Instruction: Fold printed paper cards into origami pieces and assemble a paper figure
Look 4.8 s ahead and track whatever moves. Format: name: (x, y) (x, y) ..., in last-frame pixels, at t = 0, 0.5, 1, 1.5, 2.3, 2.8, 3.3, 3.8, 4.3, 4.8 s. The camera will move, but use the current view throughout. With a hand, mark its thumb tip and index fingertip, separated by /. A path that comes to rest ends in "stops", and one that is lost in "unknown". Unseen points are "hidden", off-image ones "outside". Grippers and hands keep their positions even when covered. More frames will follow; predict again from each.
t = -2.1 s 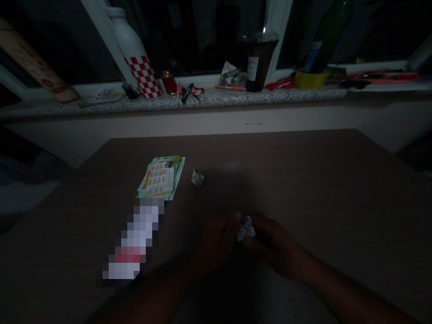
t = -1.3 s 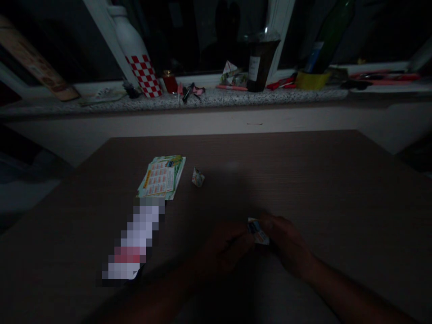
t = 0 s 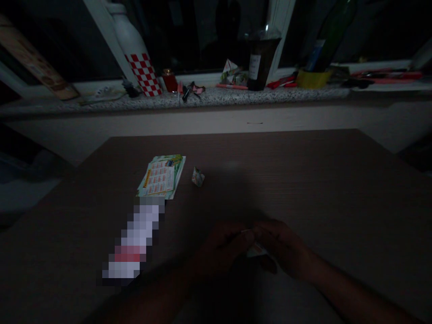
folded printed paper piece: (254, 243) (250, 240) (249, 233) (252, 231) (256, 240) (255, 241) (255, 246) (253, 244) (256, 249) (254, 237)
left hand: (254, 234)/(252, 257) (251, 236)/(244, 252) (243, 218)/(241, 238) (249, 229)/(248, 247) (259, 246)/(262, 261) (254, 237)/(253, 258) (253, 234)/(244, 254) (252, 233)/(241, 253) (255, 237)/(243, 258) (249, 226)/(244, 246)
right hand: (253, 230)/(258, 252) (250, 237)/(261, 257) (248, 245)/(260, 261) (257, 224)/(260, 241) (254, 227)/(263, 249) (255, 228)/(260, 248) (255, 230)/(262, 251) (256, 230)/(262, 255) (256, 231)/(264, 252) (255, 227)/(260, 248)

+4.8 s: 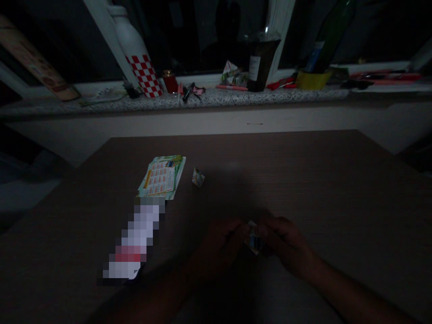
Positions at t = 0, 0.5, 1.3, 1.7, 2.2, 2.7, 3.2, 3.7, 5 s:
folded printed paper piece: (254, 238) (254, 231) (252, 226) (253, 226) (251, 225) (257, 235) (255, 237) (253, 246) (254, 244)
left hand: (249, 226)/(245, 247) (252, 230)/(245, 253) (254, 236)/(254, 239) (248, 226)/(251, 241) (247, 227)/(246, 231) (254, 231)/(254, 242) (251, 229)/(251, 240) (253, 237)/(251, 250) (251, 240)/(248, 250)
right hand: (255, 228)/(260, 248) (256, 230)/(258, 250) (254, 236)/(254, 254) (258, 231)/(253, 254) (256, 229)/(253, 242) (258, 227)/(265, 248) (256, 232)/(266, 250) (254, 241)/(271, 259) (255, 242)/(273, 259)

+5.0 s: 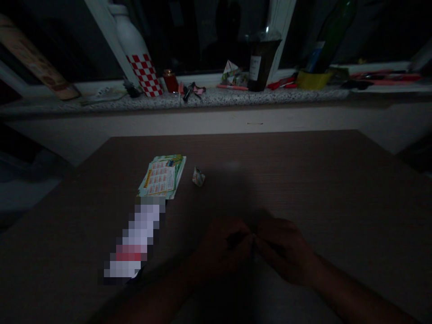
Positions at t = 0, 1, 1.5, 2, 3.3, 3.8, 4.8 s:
folded printed paper piece: (254, 243) (264, 243) (264, 238) (251, 226) (253, 238) (256, 239) (252, 223)
left hand: (251, 239)/(248, 249) (256, 237)/(247, 252) (254, 244)/(263, 237) (252, 227)/(251, 228) (249, 229)/(244, 243) (249, 229)/(245, 244) (250, 226)/(249, 235)
right hand: (255, 241)/(273, 258) (259, 226)/(271, 245) (258, 215)/(263, 234) (255, 224)/(257, 238) (253, 230)/(261, 249) (255, 225)/(266, 245) (254, 231)/(257, 245)

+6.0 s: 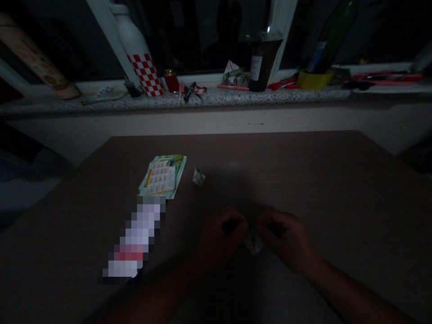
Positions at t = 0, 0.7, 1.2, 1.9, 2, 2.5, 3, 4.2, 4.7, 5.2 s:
folded printed paper piece: (253, 240) (272, 231) (275, 231) (265, 236) (263, 236) (260, 237) (254, 231) (241, 236) (253, 231) (253, 233)
left hand: (246, 225)/(246, 230) (255, 240)/(257, 240) (265, 265)/(273, 259) (262, 239)/(259, 244) (261, 238)/(259, 246) (258, 240)/(257, 246) (251, 231)/(248, 238) (247, 224)/(249, 235) (248, 234)/(251, 233) (249, 235)/(249, 236)
right hand: (256, 227)/(259, 234) (277, 204)/(275, 214) (277, 201)/(276, 210) (261, 213)/(261, 215) (260, 215)/(259, 216) (258, 217)/(256, 214) (254, 230)/(260, 249) (255, 231)/(250, 217) (256, 235)/(253, 233) (258, 240)/(255, 240)

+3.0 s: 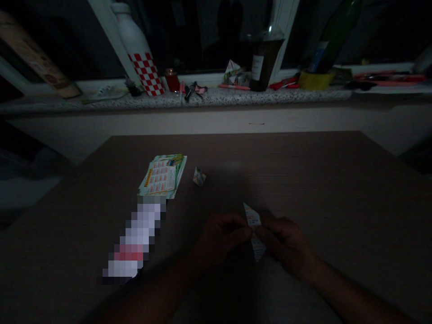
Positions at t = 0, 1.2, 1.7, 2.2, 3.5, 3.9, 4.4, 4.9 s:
folded printed paper piece: (254, 231) (241, 237) (254, 231) (254, 234) (252, 229) (249, 225) stops
left hand: (252, 231)/(249, 238) (248, 225)/(250, 236) (248, 234)/(252, 234) (249, 236)/(250, 236) (250, 232)/(251, 235) (244, 227)/(246, 223) (242, 225)/(243, 224) (241, 225)/(239, 226)
right hand: (255, 231)/(261, 249) (256, 232)/(251, 218) (257, 235)/(253, 234) (259, 241)/(256, 241) (254, 235)/(254, 235) (257, 227)/(254, 226) stops

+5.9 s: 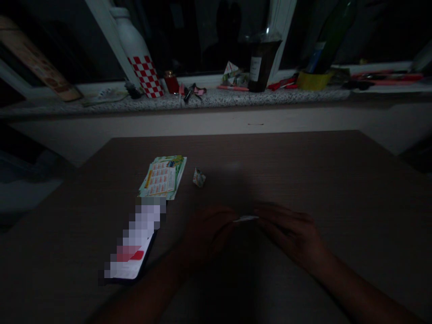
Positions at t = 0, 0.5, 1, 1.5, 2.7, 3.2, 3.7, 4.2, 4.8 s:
folded printed paper piece: (246, 219) (250, 224) (254, 231) (252, 226) (252, 230) (251, 220) (242, 220) (243, 221) (243, 215)
left hand: (235, 224)/(241, 219) (248, 240)/(251, 244) (245, 236)/(250, 234) (241, 229)/(244, 227) (253, 240)/(251, 222) (246, 225)/(253, 222) (243, 223)/(246, 225) (244, 225)/(245, 228) (247, 222)/(245, 220)
right hand: (262, 224)/(251, 213) (256, 242)/(252, 242) (270, 232)/(268, 234) (265, 230)/(263, 228) (260, 219)/(261, 240) (253, 224)/(248, 229) (250, 225)/(246, 228) (249, 224)/(249, 229) (247, 230)/(240, 218)

